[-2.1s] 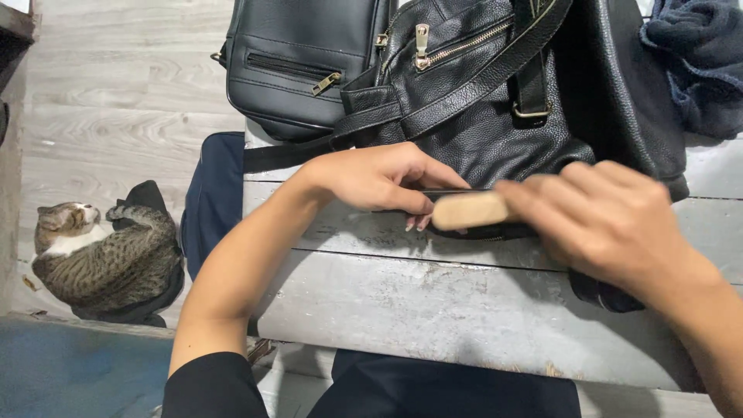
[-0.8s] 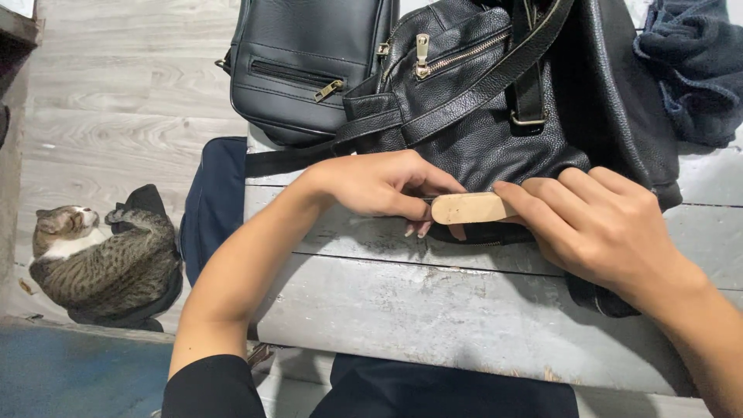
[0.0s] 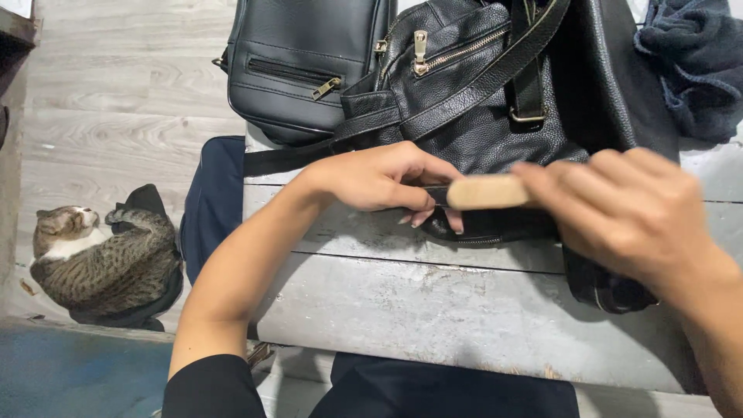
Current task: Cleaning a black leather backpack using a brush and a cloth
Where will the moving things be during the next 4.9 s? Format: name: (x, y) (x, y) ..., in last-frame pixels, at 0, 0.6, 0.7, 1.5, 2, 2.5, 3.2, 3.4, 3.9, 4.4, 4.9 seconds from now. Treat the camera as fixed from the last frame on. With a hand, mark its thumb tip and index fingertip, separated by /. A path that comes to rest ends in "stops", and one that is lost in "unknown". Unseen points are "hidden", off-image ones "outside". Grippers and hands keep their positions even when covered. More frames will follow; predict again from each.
wooden brush with black bristles: (509, 190) (563, 211) (579, 190) (532, 231) (494, 207) (499, 193) (484, 216) (490, 213) (505, 201) (510, 194) (522, 187)
left hand: (433, 209)/(469, 208) (447, 158)/(425, 175) (441, 161)/(415, 172) (475, 188)/(474, 206) (458, 139)/(491, 197) (465, 142)/(483, 219) (461, 139)/(487, 196) (460, 138)/(483, 196) (461, 138)/(476, 210) (461, 145)/(472, 217) (465, 176)/(470, 201)
right hand: (548, 186)/(520, 165) (556, 229)/(558, 205) (561, 213)/(565, 188) (527, 237)/(562, 201) (507, 212)/(498, 174) (521, 188)/(505, 171) (501, 218)/(489, 192) (511, 221)/(499, 193) (520, 206)/(514, 181) (524, 200)/(522, 171) (547, 196)/(536, 165)

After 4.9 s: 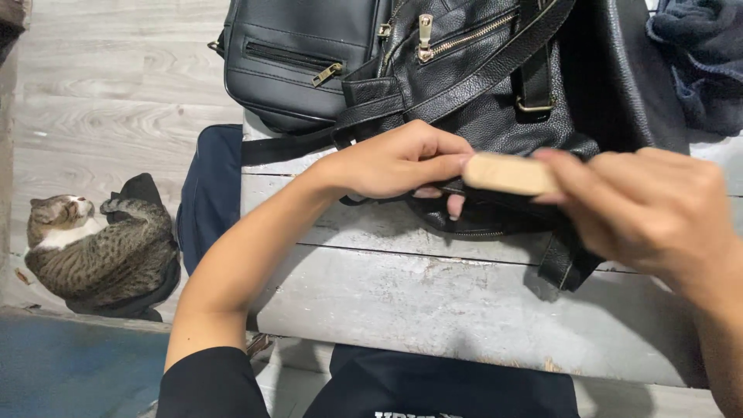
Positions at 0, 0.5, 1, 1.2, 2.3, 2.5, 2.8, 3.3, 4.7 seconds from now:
wooden brush with black bristles: (528, 178) (559, 213) (521, 254) (556, 251) (574, 221) (543, 248) (517, 269) (674, 138) (523, 223)
left hand: (471, 165)/(475, 191) (469, 192)/(456, 197) (489, 249)/(485, 216) (473, 258)/(446, 266) (439, 205)/(382, 195) (467, 188)/(420, 221) (454, 157)/(429, 203) (465, 194)/(433, 190) (489, 165)/(493, 161)
right hand: (554, 187)/(543, 155) (540, 225)/(564, 195) (517, 237)/(528, 233) (535, 260)/(561, 234) (546, 284)/(587, 246) (526, 276)/(554, 241) (547, 238)/(556, 248) (597, 226)/(580, 236) (531, 241)/(552, 213)

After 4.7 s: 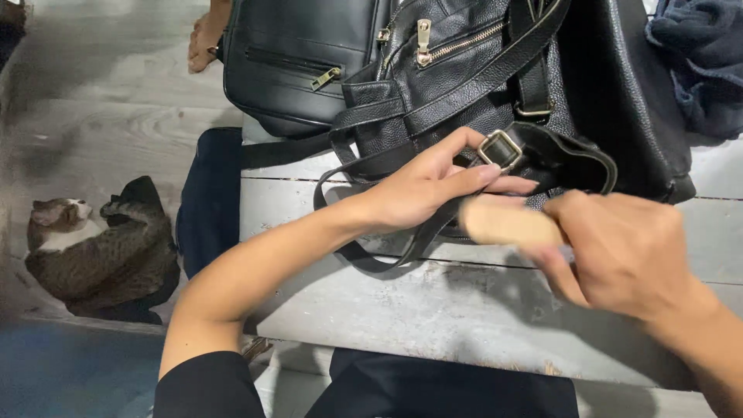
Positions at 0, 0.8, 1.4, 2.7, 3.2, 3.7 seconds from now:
wooden brush with black bristles: (525, 228) (480, 212) (492, 195) (472, 219) (509, 170) (483, 199)
left hand: (491, 170)/(495, 166) (460, 117)/(532, 158) (447, 121)/(493, 136) (435, 97)/(526, 151) (432, 98)/(525, 146) (430, 105)/(509, 143)
right hand: (532, 246)/(553, 218) (483, 229)/(516, 221) (499, 218)/(536, 219) (489, 221)/(522, 243) (510, 190)/(551, 198) (497, 215)/(538, 239)

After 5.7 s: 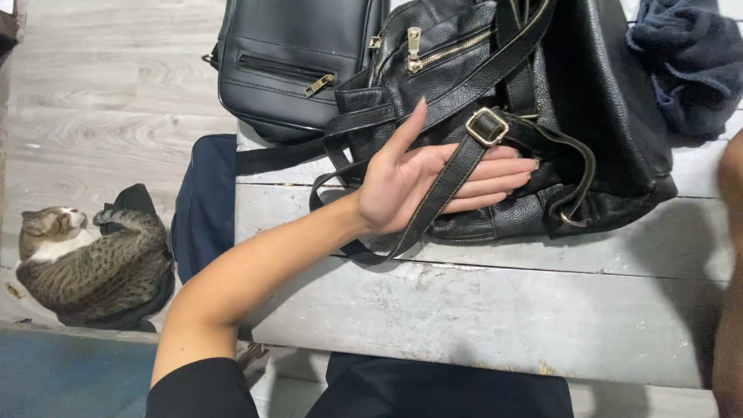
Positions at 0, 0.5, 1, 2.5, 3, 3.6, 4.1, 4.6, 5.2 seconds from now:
dark blue cloth: (688, 65) (688, 65) (688, 65) (666, 49) (545, 142) (483, 155) (484, 178) (495, 153) (457, 238)
black leather backpack: (514, 114) (519, 113) (516, 115) (506, 116) (508, 100) (506, 104) (509, 110) (510, 92) (510, 112)
left hand: (421, 100)/(517, 152) (424, 105)/(518, 157) (423, 106)/(518, 159) (422, 105)/(515, 153) (421, 110)/(500, 154) (422, 112)/(503, 151) (467, 133)/(491, 160) (463, 143)/(491, 155) (461, 128)/(508, 142)

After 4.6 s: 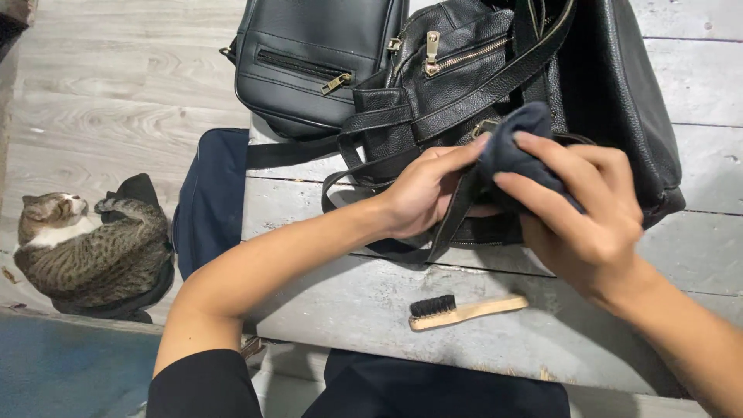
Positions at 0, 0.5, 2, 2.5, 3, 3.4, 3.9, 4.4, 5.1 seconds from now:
wooden brush with black bristles: (467, 310) (467, 310) (467, 310) (467, 310) (467, 310) (452, 306) (512, 197) (503, 199) (519, 180)
dark blue cloth: (526, 154) (481, 236) hidden (701, 94) (678, 119) stops
black leather backpack: (528, 99) (528, 118) (532, 117) (531, 118) (522, 124) stops
left hand: (479, 146)/(506, 159) (480, 132)/(524, 148) (476, 148)/(503, 163) (473, 146)/(491, 142) (474, 147)/(464, 163) (477, 164)/(471, 186) (479, 180)/(491, 189) (476, 172)/(488, 175) (475, 176)/(488, 166)
right hand: (519, 202)/(493, 186) (461, 298)/(439, 272) unknown

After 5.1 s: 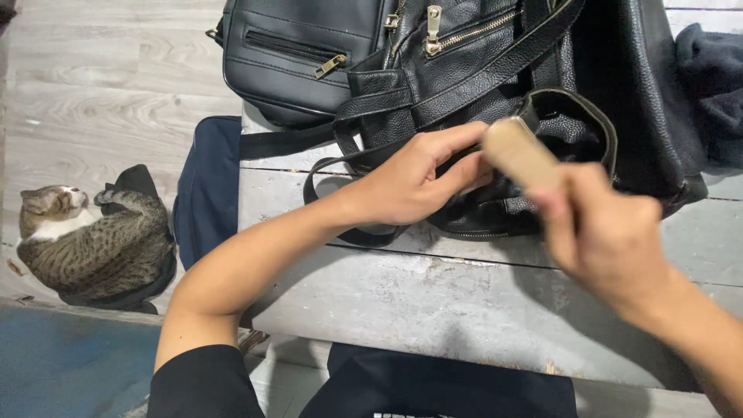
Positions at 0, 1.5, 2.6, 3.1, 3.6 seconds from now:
wooden brush with black bristles: (533, 166) (537, 171) (490, 263) (460, 282) (472, 282)
dark blue cloth: (712, 95) (712, 95) (712, 95) (712, 95) (731, 76)
left hand: (484, 161)/(497, 150) (495, 162)/(488, 178) (490, 145)/(502, 165) (487, 148)/(492, 172) (494, 153)/(478, 181)
right hand: (535, 201)/(547, 182) (546, 200)/(562, 189) (498, 277)/(518, 263) (469, 284)/(486, 275) (706, 55)/(738, 19)

